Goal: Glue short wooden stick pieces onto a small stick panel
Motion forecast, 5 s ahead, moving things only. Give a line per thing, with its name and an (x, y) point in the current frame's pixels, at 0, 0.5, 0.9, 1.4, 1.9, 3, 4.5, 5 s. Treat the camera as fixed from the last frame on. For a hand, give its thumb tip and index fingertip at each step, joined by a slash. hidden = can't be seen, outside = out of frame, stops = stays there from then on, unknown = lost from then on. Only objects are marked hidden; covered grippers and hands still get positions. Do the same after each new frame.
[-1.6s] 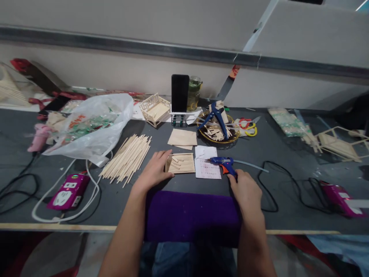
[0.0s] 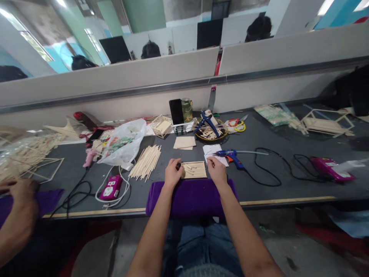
short wooden stick piece: hidden hidden hidden hidden (197, 147) (194, 157) (196, 158) (191, 156)
short wooden stick piece: hidden hidden hidden hidden (184, 147) (182, 155) (183, 152) (188, 157)
left hand: (181, 166)/(182, 161) (181, 164)/(184, 162) (177, 168)/(178, 167) (179, 174)/(181, 173) (184, 149)/(186, 147) (183, 154)/(182, 153) (186, 153)/(186, 151) (193, 158)/(194, 157)
right hand: (210, 161)/(206, 160) (209, 162)/(205, 162) (206, 165)/(203, 164) (209, 178)/(206, 177) (200, 148)/(197, 148) (194, 159)/(194, 159) (196, 158)/(194, 159) (191, 158)/(189, 154)

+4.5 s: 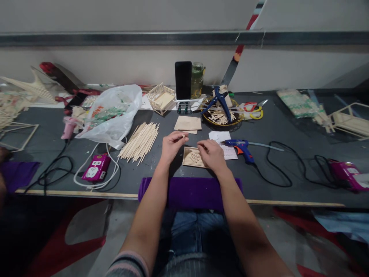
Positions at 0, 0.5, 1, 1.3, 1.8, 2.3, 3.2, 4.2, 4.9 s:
short wooden stick piece: (199, 145) (195, 143) (196, 141) (196, 142) (198, 141) (197, 142) (192, 147) (214, 136) (205, 139)
short wooden stick piece: (186, 136) (191, 143) (193, 141) (193, 143) (193, 143) (194, 142) (189, 146) (181, 140) (184, 143)
left hand: (189, 139)/(189, 136) (197, 145)/(198, 144) (196, 144)/(196, 140) (197, 146)/(197, 140) (197, 145)/(197, 144) (197, 146)/(195, 145) (192, 141)/(191, 145) (183, 140)/(183, 139) (185, 144)/(186, 143)
right hand: (199, 145)/(196, 145) (194, 145)/(192, 140) (198, 141)/(198, 141) (197, 143)/(196, 141) (198, 143)/(198, 138) (198, 144)/(196, 141) (188, 155)/(188, 139) (211, 136)/(210, 131) (202, 140)/(200, 137)

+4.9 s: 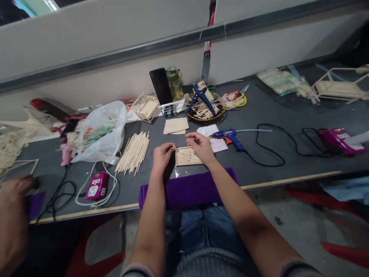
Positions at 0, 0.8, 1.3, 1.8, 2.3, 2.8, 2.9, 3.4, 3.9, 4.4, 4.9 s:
short wooden stick piece: (190, 138) (193, 136) (204, 139) (203, 137) (203, 136) (203, 135) (203, 134) (194, 140) (184, 150) (184, 150) (187, 140)
right hand: (187, 140)/(186, 137) (191, 137)/(190, 136) (203, 139)/(201, 139) (200, 140)/(198, 141) (198, 141)/(197, 142) (203, 135)/(199, 133) (202, 135)/(200, 133) (193, 141)/(191, 140) (184, 152)/(183, 154) (185, 151)/(183, 152) (187, 145)/(184, 141)

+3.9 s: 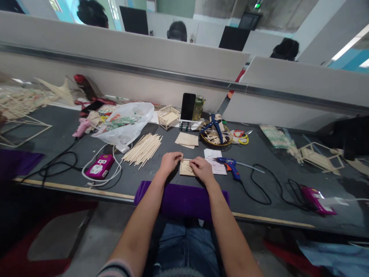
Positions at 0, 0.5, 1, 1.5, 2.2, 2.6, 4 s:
short wooden stick piece: (191, 161) (191, 161) (199, 153) (209, 153) (209, 154) (211, 155) (206, 157)
right hand: (191, 163)/(189, 164) (192, 162)/(189, 163) (198, 157)/(195, 153) (209, 153)/(209, 153) (208, 154)/(208, 152) (209, 155)/(209, 153) (206, 159)/(202, 155)

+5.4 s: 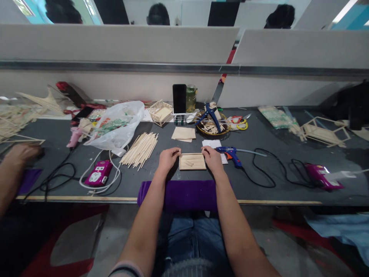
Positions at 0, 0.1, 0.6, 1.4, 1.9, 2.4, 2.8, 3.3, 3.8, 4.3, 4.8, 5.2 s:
short wooden stick piece: (204, 148) (204, 149) (203, 149) (204, 149) (203, 149) (204, 150) (204, 150) (204, 150) (201, 148) (192, 152) stops
right hand: (204, 151)/(200, 149) (204, 151)/(200, 150) (204, 152)/(200, 151) (204, 152)/(200, 151) (204, 152)/(200, 151) (204, 152)/(200, 151) (204, 152)/(200, 151) (204, 152)/(200, 150) (201, 150)/(198, 147) (200, 147)/(196, 143) (233, 158)/(237, 156) (235, 157)/(236, 157)

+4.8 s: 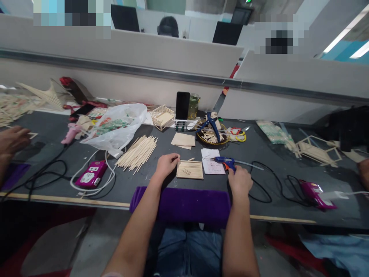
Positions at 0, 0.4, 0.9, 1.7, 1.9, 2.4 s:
blue hot glue gun: (228, 163) (229, 162) (235, 157) (232, 158) (237, 154) (216, 153)
right hand: (232, 169)/(235, 167) (234, 169)/(234, 169) (234, 164)/(239, 159) (235, 167)/(237, 160) (231, 161)/(238, 157) (207, 157)/(209, 154)

